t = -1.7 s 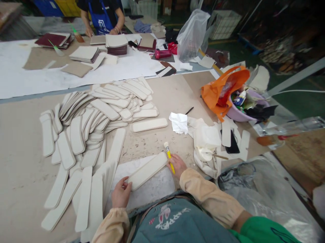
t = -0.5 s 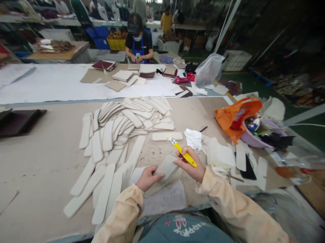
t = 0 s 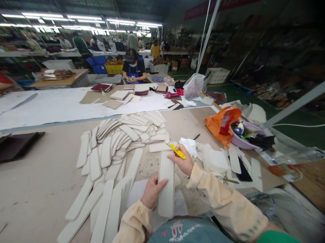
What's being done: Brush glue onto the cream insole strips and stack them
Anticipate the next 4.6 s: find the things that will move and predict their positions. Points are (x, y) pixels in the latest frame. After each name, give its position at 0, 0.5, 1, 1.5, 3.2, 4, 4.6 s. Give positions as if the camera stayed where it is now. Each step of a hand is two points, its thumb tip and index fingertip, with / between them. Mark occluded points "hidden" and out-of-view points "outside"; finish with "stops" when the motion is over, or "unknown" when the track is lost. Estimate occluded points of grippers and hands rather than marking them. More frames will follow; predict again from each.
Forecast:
yellow-handled glue brush: (176, 150) (184, 147) (188, 147) (191, 146) hidden (166, 185) (158, 199)
cream layered insole strip: (167, 184) (173, 179) (175, 179) (176, 173) outside outside outside
left hand: (167, 179)/(168, 178) (172, 200)/(173, 189) (176, 197)/(176, 189) (173, 188)/(173, 185) outside outside (150, 215)/(141, 195)
right hand: (169, 156)/(176, 152) (178, 151)/(184, 148) (182, 151)/(187, 148) (185, 148)/(190, 147) unknown

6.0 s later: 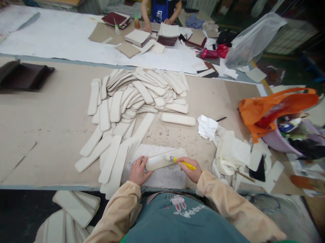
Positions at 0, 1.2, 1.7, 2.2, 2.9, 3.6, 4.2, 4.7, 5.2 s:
yellow-handled glue brush: (181, 162) (194, 160) (183, 165) (169, 169) (194, 161) (187, 167) (199, 156) (200, 163) (188, 150)
thin cream insole strip: (110, 159) (110, 159) (110, 159) (110, 159) (110, 159) (109, 154) (137, 159) (173, 177) (165, 158)
left hand: (150, 171)/(148, 158) (150, 169)/(148, 158) (150, 169)/(148, 158) (150, 170)/(148, 158) (150, 170)/(147, 158) (112, 162)/(104, 158) (128, 169)/(130, 169) (157, 183)/(157, 183) (148, 162)/(145, 160)
right hand: (179, 164)/(176, 163) (192, 162)/(188, 160) (181, 167)/(177, 165) (167, 171)/(164, 169) (192, 163)/(188, 160) (184, 172)/(183, 165) (193, 162)/(194, 160) (193, 167)/(198, 168) (183, 153)/(186, 154)

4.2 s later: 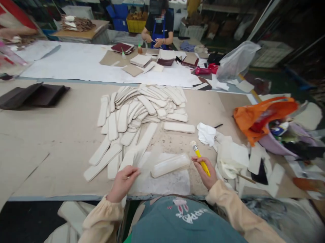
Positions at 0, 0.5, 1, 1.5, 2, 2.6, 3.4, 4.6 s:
yellow-handled glue brush: (201, 159) (202, 166) (190, 154) (189, 153) (176, 163) (189, 154) (191, 153) (180, 158)
thin cream insole strip: (144, 164) (178, 181) (170, 164) (169, 164) (167, 165) (167, 164) (170, 164) (171, 163)
left hand: (138, 172)/(139, 173) (165, 186)/(163, 188) (154, 167)/(151, 166) (153, 168)/(151, 166) (153, 167)/(152, 165) (153, 167)/(153, 164) (156, 167)/(154, 164) (162, 167)/(161, 161)
right hand: (196, 164)/(196, 162) (197, 170)/(201, 170) (186, 158)/(189, 159) (186, 158)/(187, 157) (177, 169)/(175, 168) (186, 159)/(187, 157) (187, 159)/(189, 157) (178, 167)/(179, 164)

